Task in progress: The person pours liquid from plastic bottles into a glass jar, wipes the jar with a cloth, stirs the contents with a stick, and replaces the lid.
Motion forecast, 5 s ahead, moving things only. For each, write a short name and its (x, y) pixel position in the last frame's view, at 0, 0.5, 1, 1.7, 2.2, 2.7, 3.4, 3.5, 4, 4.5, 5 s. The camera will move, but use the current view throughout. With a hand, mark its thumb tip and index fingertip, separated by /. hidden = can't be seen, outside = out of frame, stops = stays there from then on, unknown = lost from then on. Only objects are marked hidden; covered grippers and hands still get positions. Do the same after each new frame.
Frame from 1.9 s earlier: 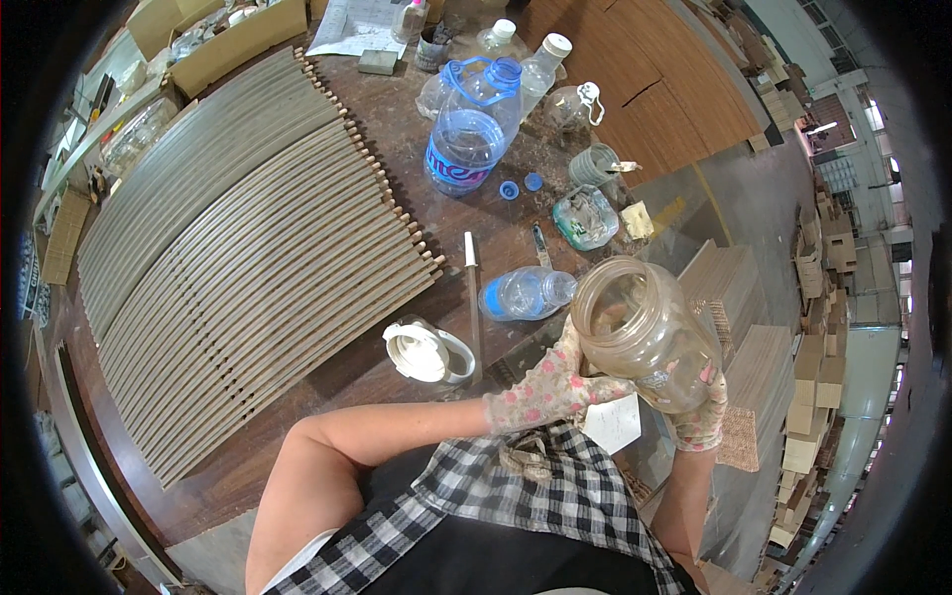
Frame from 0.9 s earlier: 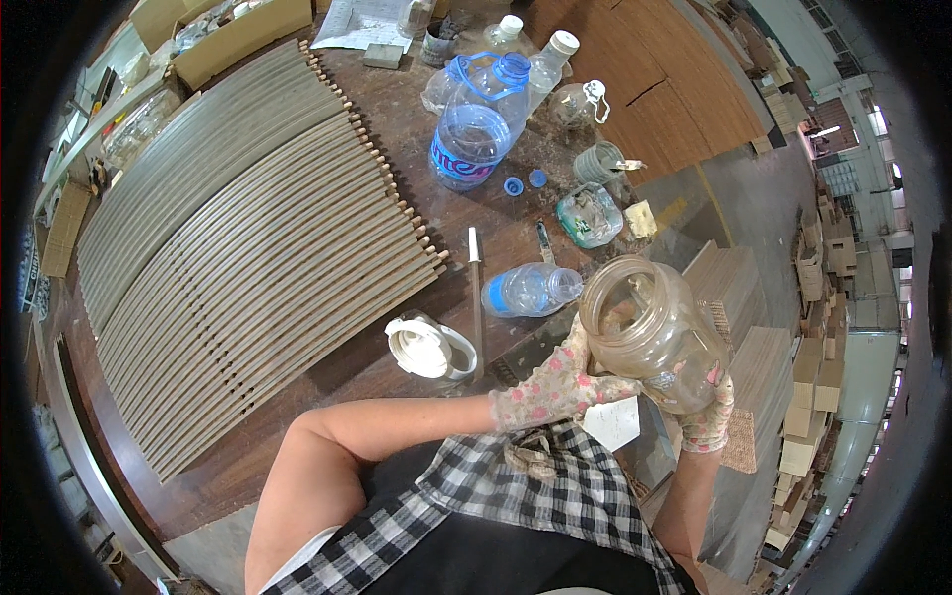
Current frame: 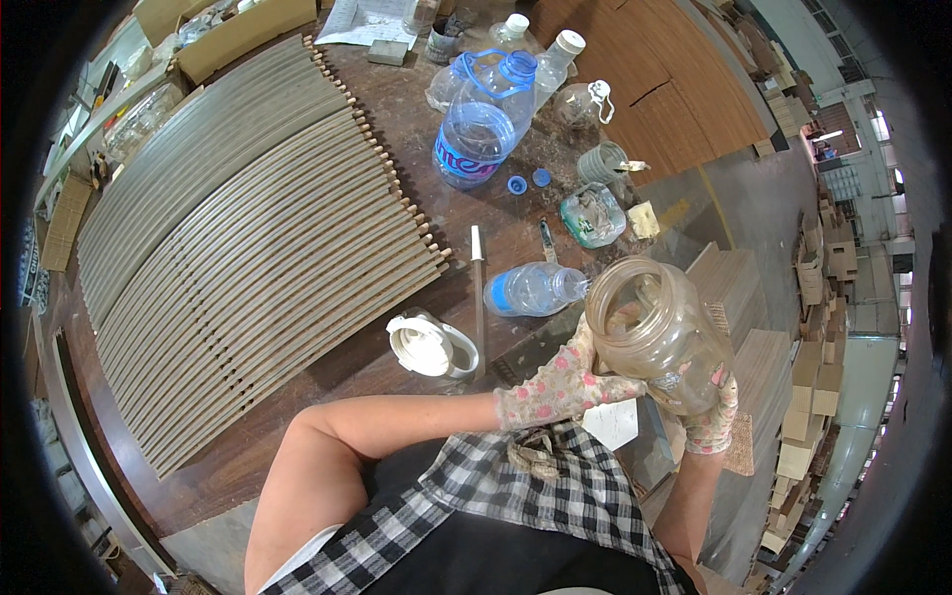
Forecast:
left hand: (637, 390)/(623, 309) (639, 389)/(626, 307) (641, 389)/(629, 314) (641, 392)/(630, 316) (644, 397)/(627, 304) (645, 393)/(630, 307) (646, 392)/(639, 316) (645, 389)/(637, 314) (647, 388)/(641, 319) (647, 386)/(642, 320) (646, 384)/(637, 311)

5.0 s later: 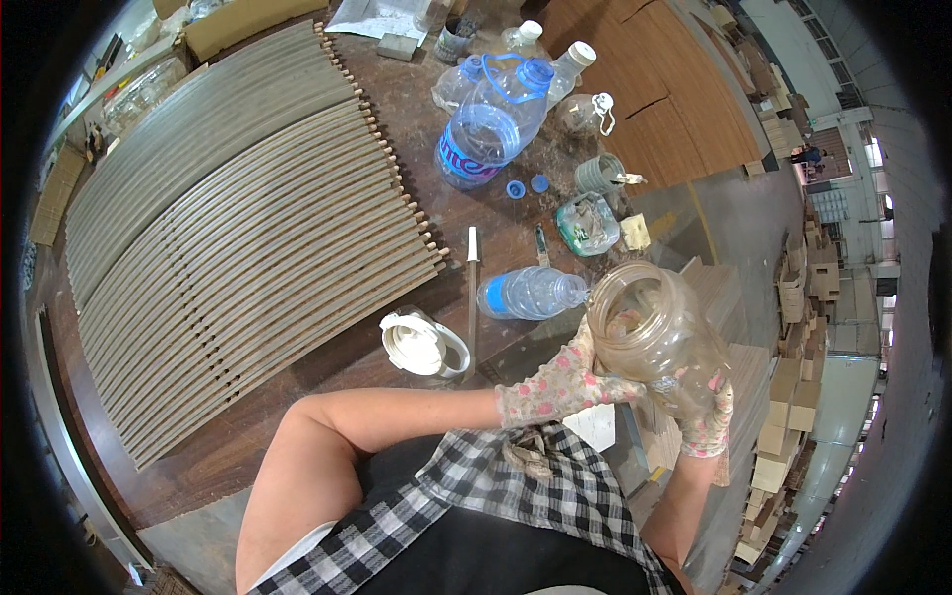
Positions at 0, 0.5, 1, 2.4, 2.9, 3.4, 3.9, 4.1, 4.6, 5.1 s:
large clear jar: (657, 338) (652, 338) (669, 340) (686, 434) (669, 435) (677, 426) (671, 423) (683, 426) (672, 427) (681, 429)
large blue plastic bottle with handle: (489, 123) (489, 123) (489, 123) (666, 409) (623, 400) stops
left hand: (638, 390)/(629, 319) (642, 400)/(625, 299) (619, 321)/(622, 220) (682, 446)/(718, 401) (645, 429)/(664, 395) (648, 423)/(669, 393) (642, 420)/(662, 388) (641, 419)/(661, 388) (643, 421)/(664, 394) (643, 423)/(662, 397)
right hand: (724, 386)/(701, 346) (687, 379)/(662, 346) (694, 378)/(665, 324) (699, 484)/(695, 442) (702, 476)/(693, 447) (712, 465)/(706, 444) (708, 465)/(702, 458) (714, 466)/(712, 463) (710, 469)/(706, 441) (718, 463)/(713, 452)

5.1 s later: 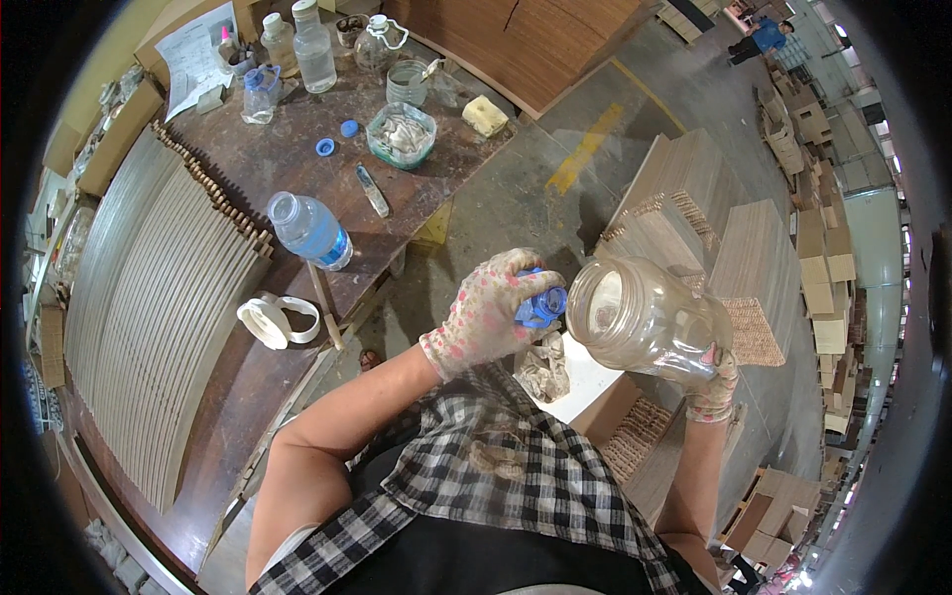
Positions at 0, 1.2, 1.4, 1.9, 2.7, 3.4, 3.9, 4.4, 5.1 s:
right hand: (718, 349)/(709, 335) (725, 351)/(712, 313) (719, 342)/(711, 324) (725, 345)/(713, 313) (726, 343)/(710, 306) (722, 339)/(719, 333) (722, 341)/(714, 304) (723, 335)/(717, 298) (722, 327)/(718, 310)

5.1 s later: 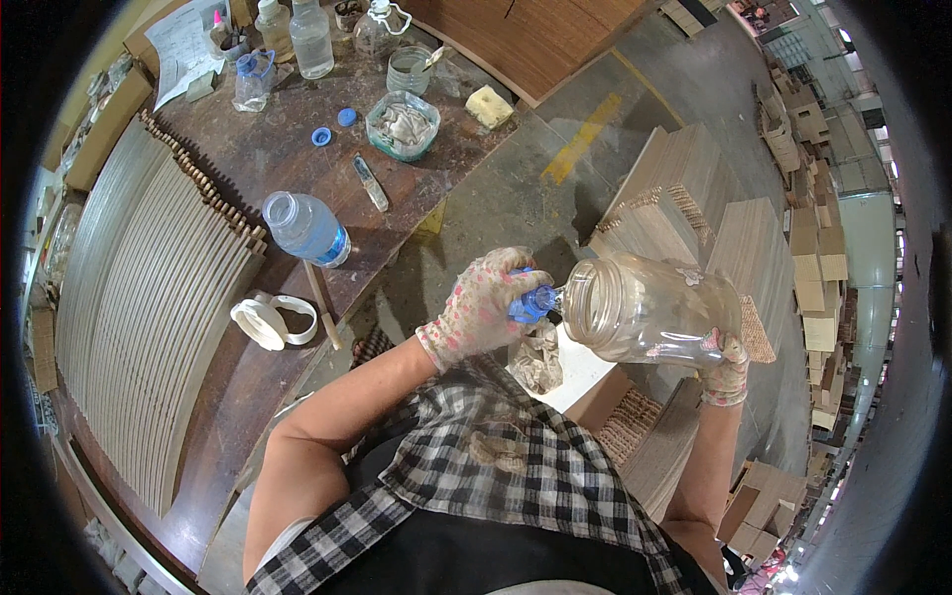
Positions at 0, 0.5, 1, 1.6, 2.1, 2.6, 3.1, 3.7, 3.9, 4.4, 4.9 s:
large clear jar: (652, 309) (651, 310) (652, 306) (653, 303) (650, 301) (646, 294) (644, 291) (587, 281) (602, 271) (588, 284) (559, 294)
large blue plastic bottle with handle: (527, 302) (528, 303) (528, 303) (527, 303) (526, 303) (524, 302) (522, 302) (469, 255) (455, 162) (259, 65) (253, 90)
left hand: (543, 323)/(545, 280) (541, 324)/(545, 280) (544, 324)/(546, 279) (541, 322)/(543, 280) (540, 322)/(544, 278) (538, 319)/(542, 273) (535, 314)/(541, 277) (492, 253)/(483, 199) (475, 133)/(454, 68) (257, 20)/(235, 6) (177, 64)/(151, 53)
right hand: (724, 332)/(719, 314) (720, 321)/(722, 304) (725, 325)/(721, 279) (724, 330)/(725, 270) (720, 328)/(722, 262) (726, 316)/(721, 246) (725, 322)/(725, 240) (615, 301)/(608, 264) (657, 292)/(618, 255) (645, 305)/(610, 266) (620, 312)/(582, 277)

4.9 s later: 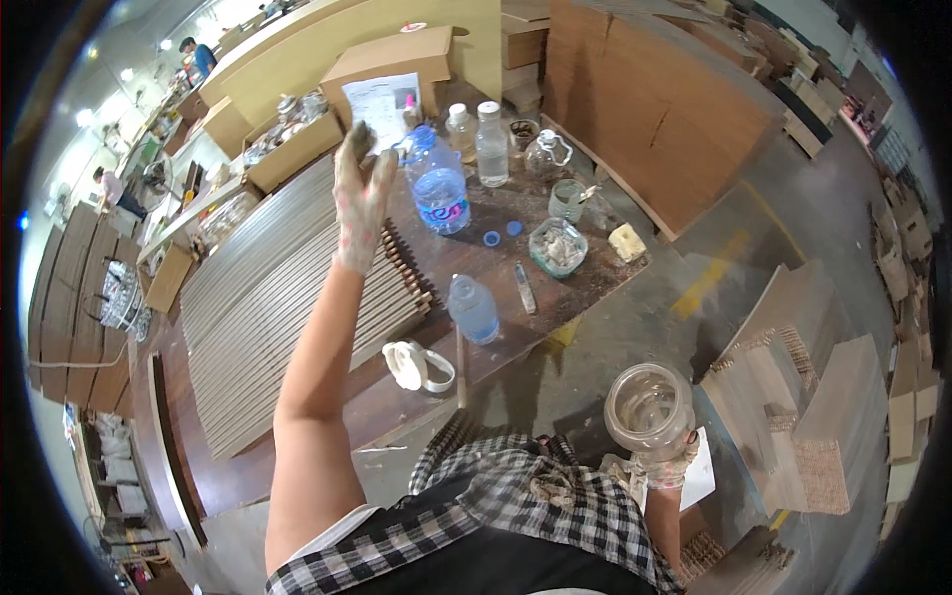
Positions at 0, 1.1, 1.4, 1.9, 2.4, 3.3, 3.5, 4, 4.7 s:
large clear jar: (650, 414) (366, 505) (353, 507) (362, 474) (383, 476) (400, 459) (408, 457) (416, 456) (416, 459)
white lid with loop handle: (408, 364) (408, 364) (408, 364) (408, 364) (408, 364) (416, 371) (432, 390) (429, 399) (396, 437)
straw stick with white tip: (461, 357) (461, 357) (454, 331) (425, 356) (354, 475) (383, 447) (391, 442) (404, 443) (394, 463)
left hand: (390, 151)/(362, 128) (333, 467)/(376, 442) (327, 458)/(357, 442) (344, 443)/(366, 423) (368, 436)/(390, 420) (400, 447)/(404, 425) (410, 450)/(419, 421) (417, 436)/(431, 429) (418, 435)/(432, 425)
right hand: (697, 436)/(674, 402) (491, 378)/(492, 368) (477, 350)/(495, 342) (466, 395)/(469, 382) (380, 456)/(381, 442) (446, 366)/(447, 356) (463, 376)/(462, 366) (460, 383)/(460, 374) (438, 442)/(432, 422)

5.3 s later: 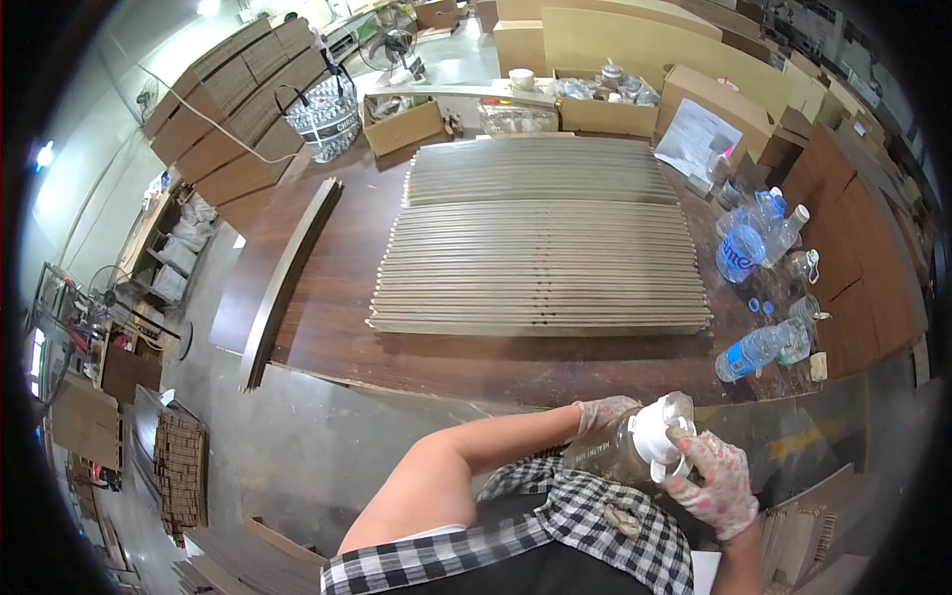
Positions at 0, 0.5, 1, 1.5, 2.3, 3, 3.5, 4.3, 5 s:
large clear jar: (613, 446) (588, 452) (595, 454) (611, 459) (629, 471) (603, 468) (648, 467) hidden hidden
white lid with loop handle: (662, 431) (631, 428) (633, 474) (660, 460) (673, 498) (651, 476) (688, 471) hidden hidden
left hand: (638, 440)/(649, 435) (639, 444)/(654, 435) (645, 442)/(659, 438) (654, 446)/(665, 440) (690, 437)/(692, 440) (655, 449)/(663, 450) (632, 440)/(639, 432) (452, 468)/(457, 462) (524, 460)/(528, 456)
right hand: (661, 479)/(676, 438) (598, 464)/(600, 437) (626, 425)/(631, 421) (718, 432)/(707, 435) (695, 466)/(682, 458) (673, 497)/(689, 478) (710, 485)/(712, 477) (523, 380)/(529, 373) (555, 407)/(563, 405)

